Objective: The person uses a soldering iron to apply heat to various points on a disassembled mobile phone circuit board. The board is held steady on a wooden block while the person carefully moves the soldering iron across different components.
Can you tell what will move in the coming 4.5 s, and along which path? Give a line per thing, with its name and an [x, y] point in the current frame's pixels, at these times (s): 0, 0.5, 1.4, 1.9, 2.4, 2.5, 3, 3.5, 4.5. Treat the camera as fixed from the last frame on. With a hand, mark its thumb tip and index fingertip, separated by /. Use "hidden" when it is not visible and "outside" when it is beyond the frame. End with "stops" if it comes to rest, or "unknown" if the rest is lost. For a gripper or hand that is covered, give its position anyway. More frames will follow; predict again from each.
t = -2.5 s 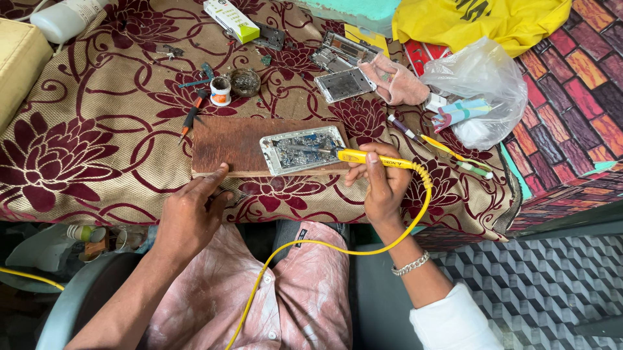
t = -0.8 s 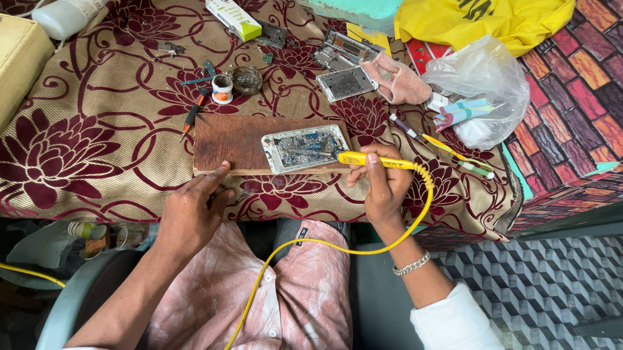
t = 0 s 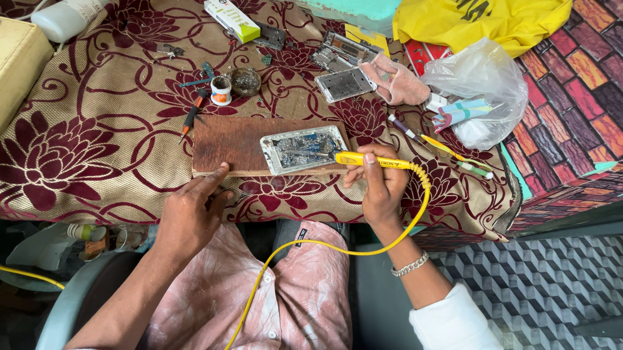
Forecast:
yellow soldering iron: [356, 158] [357, 158] [362, 156] [361, 155] [354, 159] [351, 162] [346, 169] stops
right hand: [371, 156]/[360, 151] [371, 155]/[362, 150] [379, 151]/[366, 149] [377, 149]/[364, 149] [367, 156]/[360, 152] [362, 159]/[357, 154] [353, 167]/[350, 160] stops

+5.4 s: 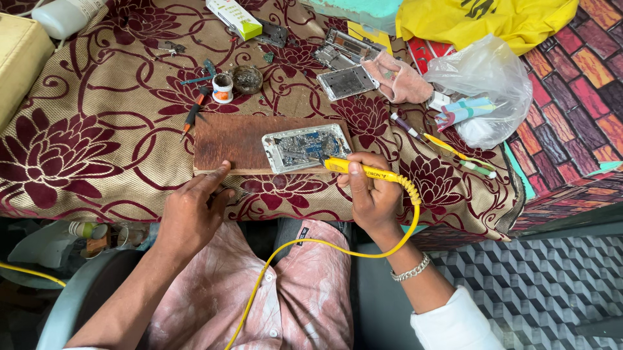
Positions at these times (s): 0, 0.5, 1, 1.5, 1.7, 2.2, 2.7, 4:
yellow soldering iron: [346, 167] [348, 166] [349, 163] [356, 161] [357, 160] [350, 164] [349, 165] [357, 162]
right hand: [354, 166]/[351, 159] [354, 166]/[354, 158] [357, 163]/[355, 156] [367, 161]/[364, 155] [368, 158]/[363, 153] [360, 164]/[356, 158] [358, 164]/[355, 158] [368, 159]/[365, 155]

